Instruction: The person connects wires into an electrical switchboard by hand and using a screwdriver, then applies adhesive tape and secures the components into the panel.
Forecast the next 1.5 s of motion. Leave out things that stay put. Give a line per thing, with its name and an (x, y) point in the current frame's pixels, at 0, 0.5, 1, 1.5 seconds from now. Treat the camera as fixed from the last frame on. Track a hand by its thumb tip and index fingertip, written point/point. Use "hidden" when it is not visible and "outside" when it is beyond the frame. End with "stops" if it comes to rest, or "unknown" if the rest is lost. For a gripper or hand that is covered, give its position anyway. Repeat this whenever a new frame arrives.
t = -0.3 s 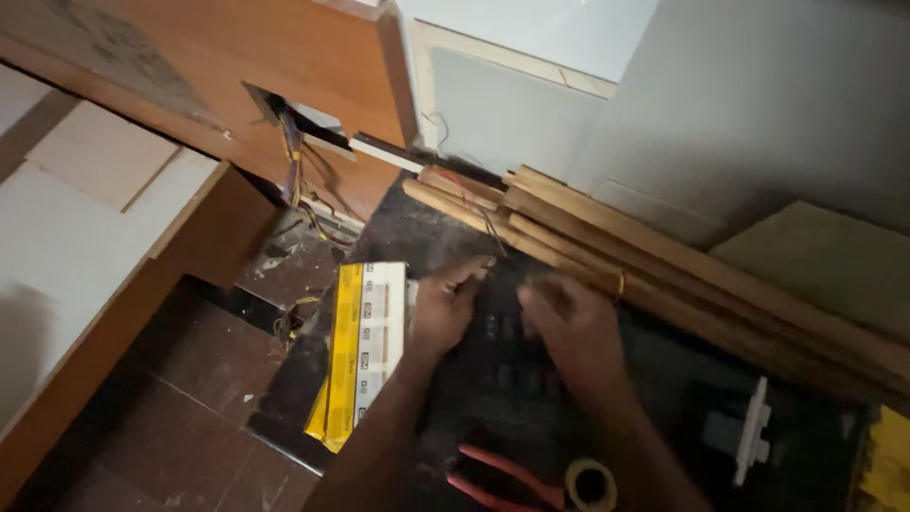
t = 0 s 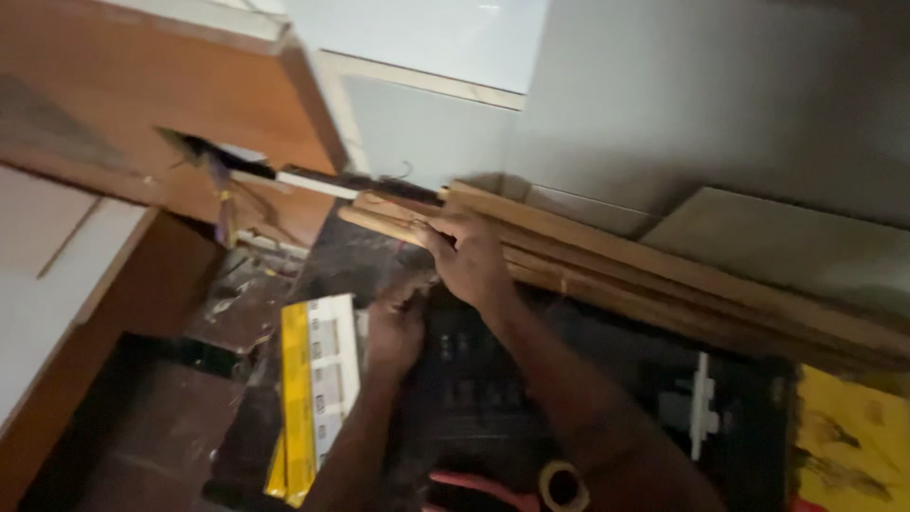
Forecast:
short yellow wire: (431, 232) (474, 329) (522, 383) (522, 379)
left hand: (424, 290)/(431, 277) (460, 332)/(468, 290) (488, 377)/(496, 353) (515, 419)/(530, 390)
right hand: (415, 230)/(416, 222) (485, 341)/(483, 327) (550, 360)/(527, 359) (579, 395)/(553, 393)

